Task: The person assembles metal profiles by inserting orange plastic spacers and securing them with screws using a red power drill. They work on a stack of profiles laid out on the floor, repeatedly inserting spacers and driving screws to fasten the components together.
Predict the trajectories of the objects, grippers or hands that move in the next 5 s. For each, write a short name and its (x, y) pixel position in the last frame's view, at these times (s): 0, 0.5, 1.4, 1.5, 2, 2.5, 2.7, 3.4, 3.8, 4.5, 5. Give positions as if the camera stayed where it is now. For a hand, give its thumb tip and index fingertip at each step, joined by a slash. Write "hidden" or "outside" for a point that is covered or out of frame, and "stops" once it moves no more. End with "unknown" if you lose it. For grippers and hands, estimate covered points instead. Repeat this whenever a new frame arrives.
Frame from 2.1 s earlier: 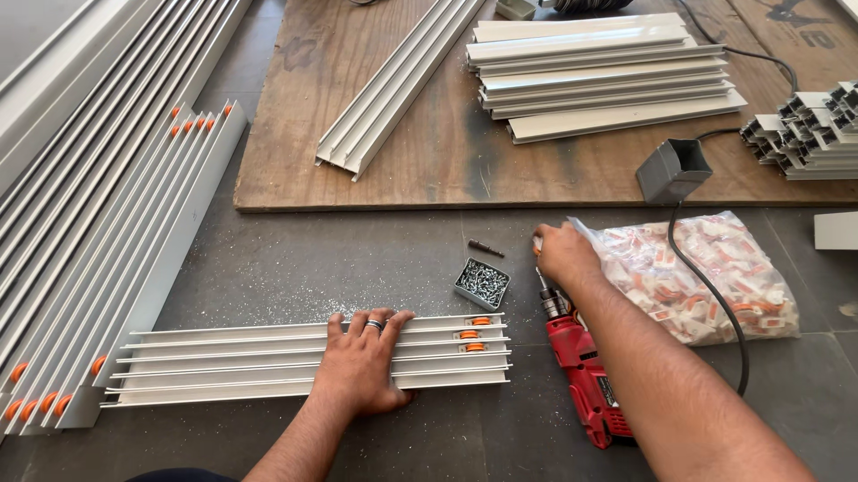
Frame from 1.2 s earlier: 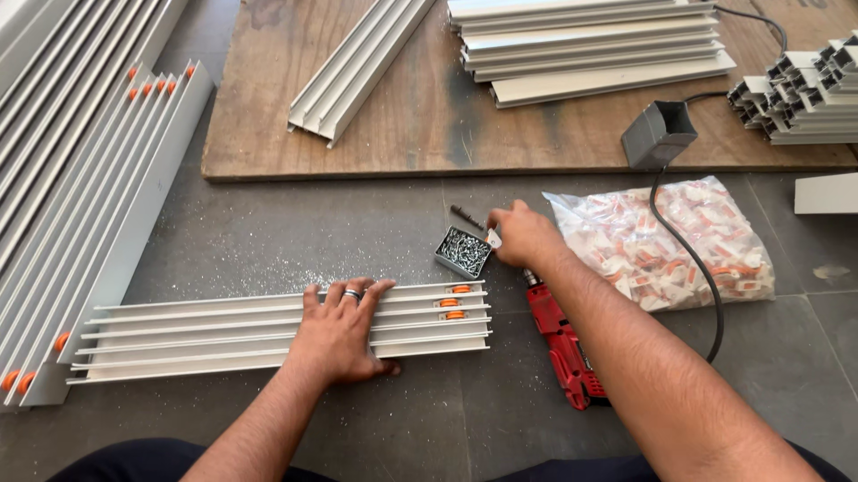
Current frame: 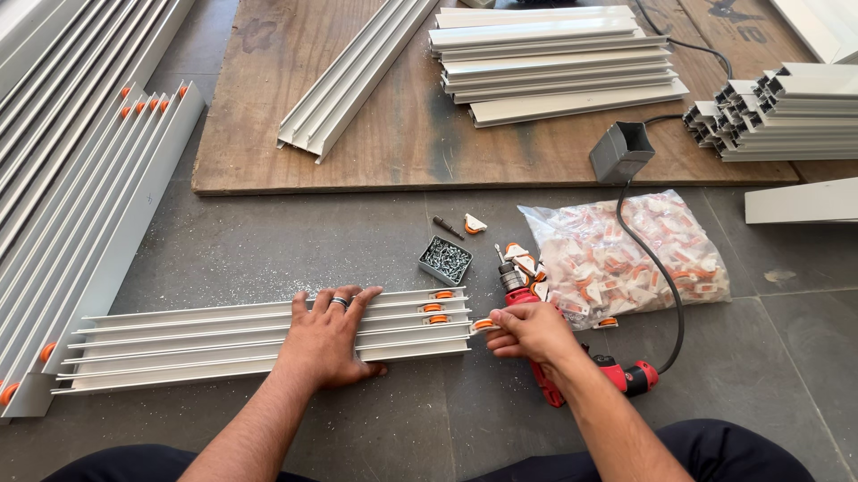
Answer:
red power drill: (542, 351) (542, 351) (542, 351) (542, 351) (542, 351) (542, 351) (552, 323) (604, 262) (654, 226) (616, 247) (590, 261)
orange and white plastic spacer: (484, 324) (456, 331) stops
orange and white plastic spacer: (475, 224) (475, 224) (491, 262) (495, 318) (456, 347) stops
left hand: (379, 376)/(375, 288) (379, 374)/(375, 289) (376, 376)/(375, 291) (377, 374)/(374, 290) (379, 376)/(375, 291) (412, 336)/(392, 286) (438, 289)/(429, 268) (443, 271)/(433, 262) (443, 271)/(435, 259) (436, 260)/(434, 253) (424, 256)/(429, 252)
right hand: (497, 312)/(492, 320) (478, 337)/(470, 327) (511, 259)/(501, 254) (513, 313)/(504, 303) (473, 339)/(474, 329) (535, 406)/(529, 321) (554, 379)/(521, 329) (564, 326)/(567, 285) (619, 297)/(598, 274) (596, 309)/(571, 296) (584, 317)/(559, 310)

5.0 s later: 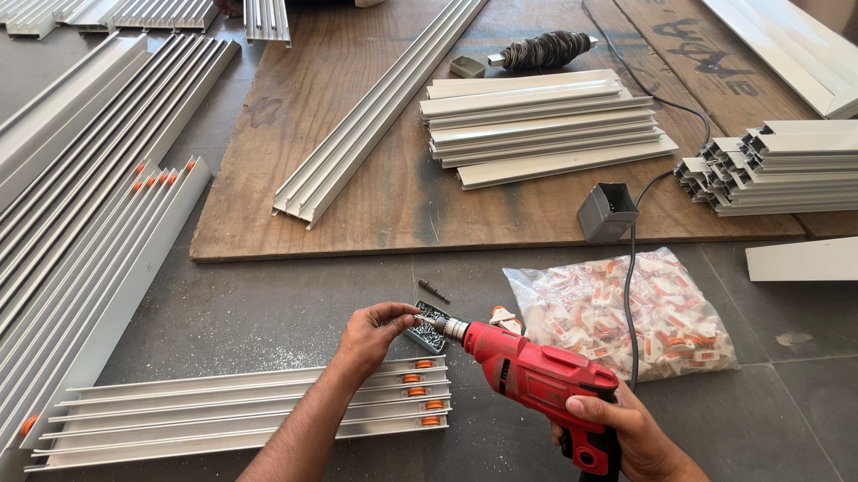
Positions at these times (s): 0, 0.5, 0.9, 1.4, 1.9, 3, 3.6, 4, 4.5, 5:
red power drill: (536, 375) (532, 401) (504, 420) (392, 425) (403, 421) outside outside outside outside outside
small metal screw: (418, 317) (412, 345) hidden hidden hidden hidden hidden hidden hidden hidden
left hand: (410, 319)/(417, 314) (405, 344)/(414, 342) (419, 454)/(426, 387) (424, 440)/(438, 404) (426, 439)/(435, 403) (426, 438)/(430, 387) (428, 436)/(428, 379) stops
right hand: (571, 396)/(549, 382) (589, 435)/(560, 375) (586, 430)/(566, 361) (508, 435)/(489, 363) (502, 438)/(472, 367) (466, 461)/(436, 380) (461, 468)/(440, 388) (467, 461)/(433, 385) (476, 465)/(443, 389) (471, 457)/(438, 388)

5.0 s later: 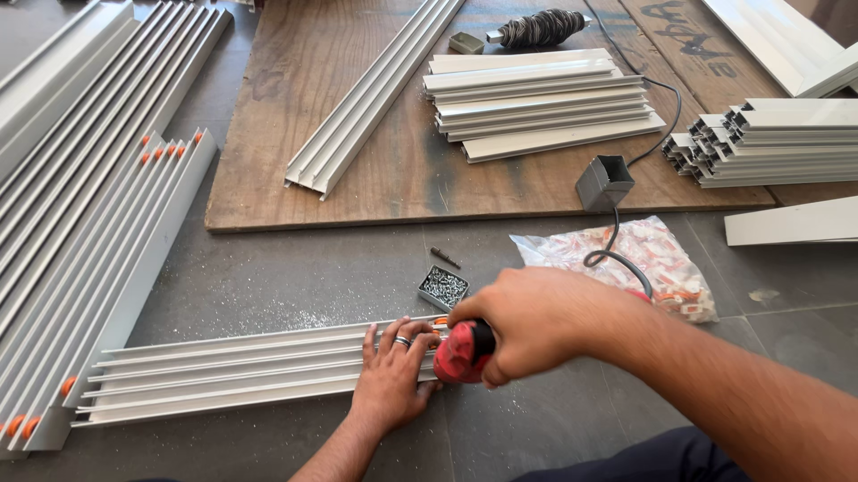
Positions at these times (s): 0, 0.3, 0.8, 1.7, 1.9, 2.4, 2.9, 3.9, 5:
red power drill: (463, 352) (492, 335) (589, 296) (567, 311) (561, 315) (546, 319) (553, 329) (494, 332) (480, 327)
small metal screw: hidden hidden hidden (431, 279) (431, 279) (428, 270) (431, 298) hidden hidden
left hand: (437, 388)/(436, 337) (434, 387)/(434, 333) (440, 314)/(433, 302) (441, 280)/(427, 280) (434, 278)/(430, 276) (421, 266)/(430, 266) (418, 306)/(423, 296) (441, 389)/(448, 348) (441, 389)/(444, 345)
right hand: (501, 385)/(464, 334) (524, 375)/(490, 304) (601, 300)/(602, 286) (577, 320)/(575, 312) (571, 325)/(570, 317) (563, 332)/(553, 321) (568, 348)/(563, 317) (513, 365)/(502, 304) (496, 364)/(487, 311)

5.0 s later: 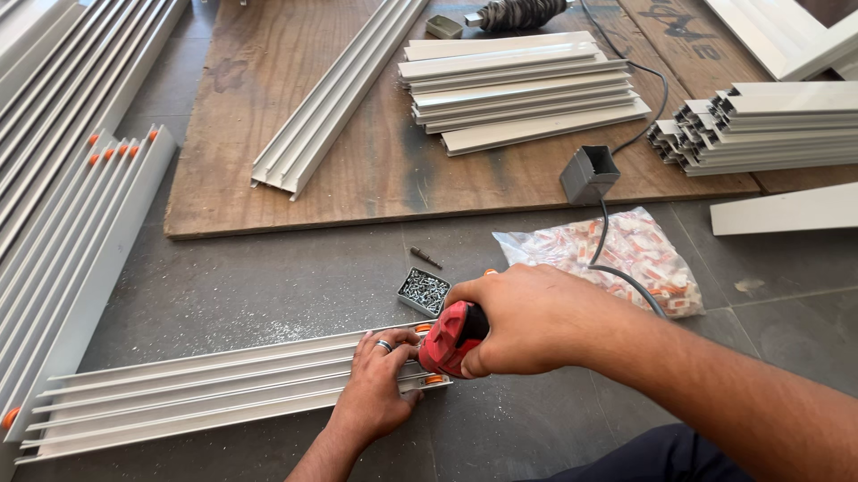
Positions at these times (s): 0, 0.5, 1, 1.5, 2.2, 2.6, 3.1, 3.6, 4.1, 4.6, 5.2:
red power drill: (453, 340) (441, 348) (437, 344) (434, 348) (433, 354) (431, 351) (425, 359) (425, 356) (425, 356) (424, 359) (474, 321)
left hand: (420, 398)/(423, 352) (418, 394)/(420, 348) (420, 390)/(420, 345) (419, 391)/(420, 345) (418, 393)/(421, 345) (419, 393)/(419, 345) (417, 396)/(418, 342) (417, 394)/(418, 346) (417, 397)/(419, 344) (416, 396)/(417, 341) (419, 393)/(412, 337)
right hand: (470, 380)/(462, 321) (478, 384)/(446, 328) (479, 376)/(442, 318) (472, 375)/(440, 327) (467, 376)/(440, 330) (456, 372)/(443, 337) (457, 380)/(438, 342) (460, 383)/(440, 340) (458, 379)/(441, 341) (466, 377)/(435, 342) (513, 362)/(468, 297)

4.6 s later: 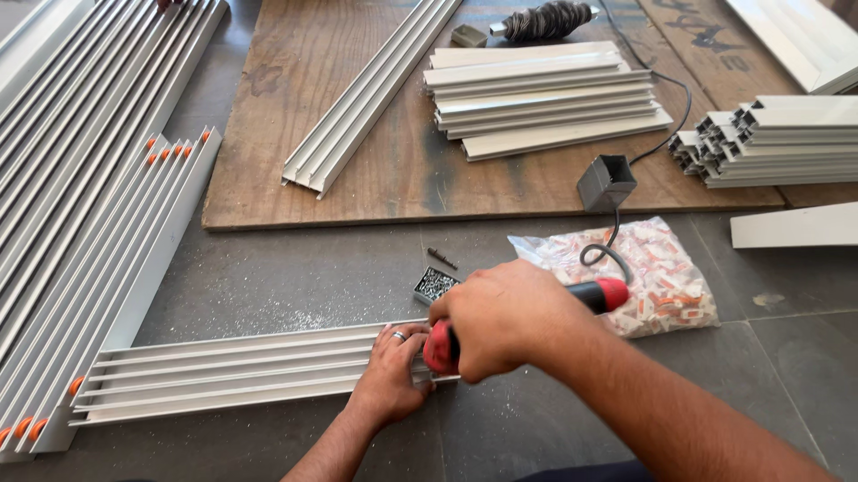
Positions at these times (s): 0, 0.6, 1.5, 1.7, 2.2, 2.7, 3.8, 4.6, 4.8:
red power drill: (441, 348) (491, 314) (563, 289) (561, 289) (554, 295) (535, 313) (511, 314) (477, 311) (474, 311)
small metal screw: hidden hidden hidden hidden (437, 282) (419, 271) (430, 333) hidden hidden
left hand: (431, 389)/(434, 336) (434, 387)/(429, 332) (424, 292)/(427, 286) (437, 296)/(429, 283) (435, 285)/(428, 283) (411, 273)/(417, 267) (431, 393)/(437, 326) (438, 393)/(444, 329) (438, 391)/(443, 329)
right hand: (481, 367)/(452, 334) (526, 353)/(485, 292) (578, 291)/(564, 290) (574, 293)/(561, 293) (566, 298)/(557, 298) (556, 322)/(541, 312) (524, 343)/(502, 279) (497, 348)/(475, 290) (493, 349)/(474, 296)

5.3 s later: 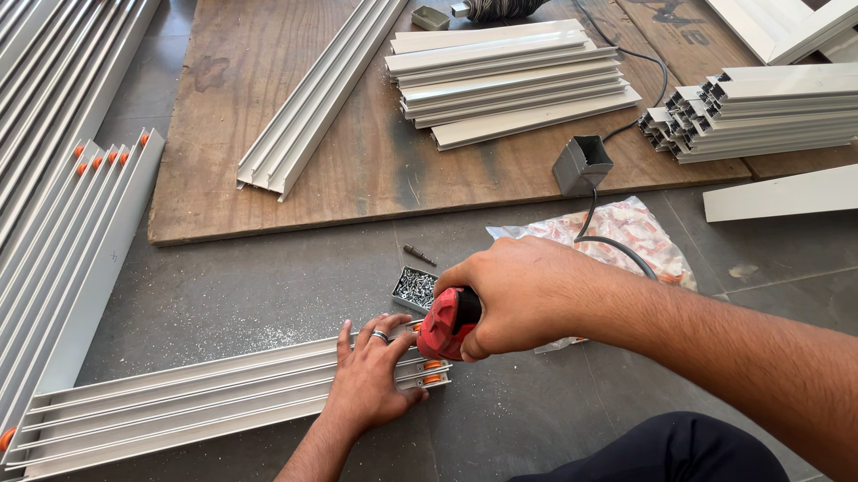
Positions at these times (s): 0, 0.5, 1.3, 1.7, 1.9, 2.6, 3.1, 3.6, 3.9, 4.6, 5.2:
red power drill: (449, 324) (436, 325) (429, 335) (430, 333) (429, 334) (423, 335) (427, 336) (424, 339) (416, 344) (523, 261) (517, 271)
left hand: (422, 402)/(420, 334) (421, 398)/(416, 330) (421, 400)/(409, 324) (420, 397)/(408, 323) (420, 398)/(408, 323) (419, 399)/(408, 323) (420, 399)/(409, 322) (419, 399)/(405, 322) (423, 396)/(398, 320) (423, 399)/(405, 311) (419, 299)/(414, 287)
right hand: (474, 367)/(447, 305) (463, 364)/(439, 302) (472, 364)/(440, 317) (469, 362)/(440, 317) (467, 362)/(442, 319) (462, 367)/(433, 315) (465, 358)/(439, 320) (454, 361)/(438, 321) (448, 371)/(433, 334) (553, 282)/(530, 230) (539, 272)/(519, 274)

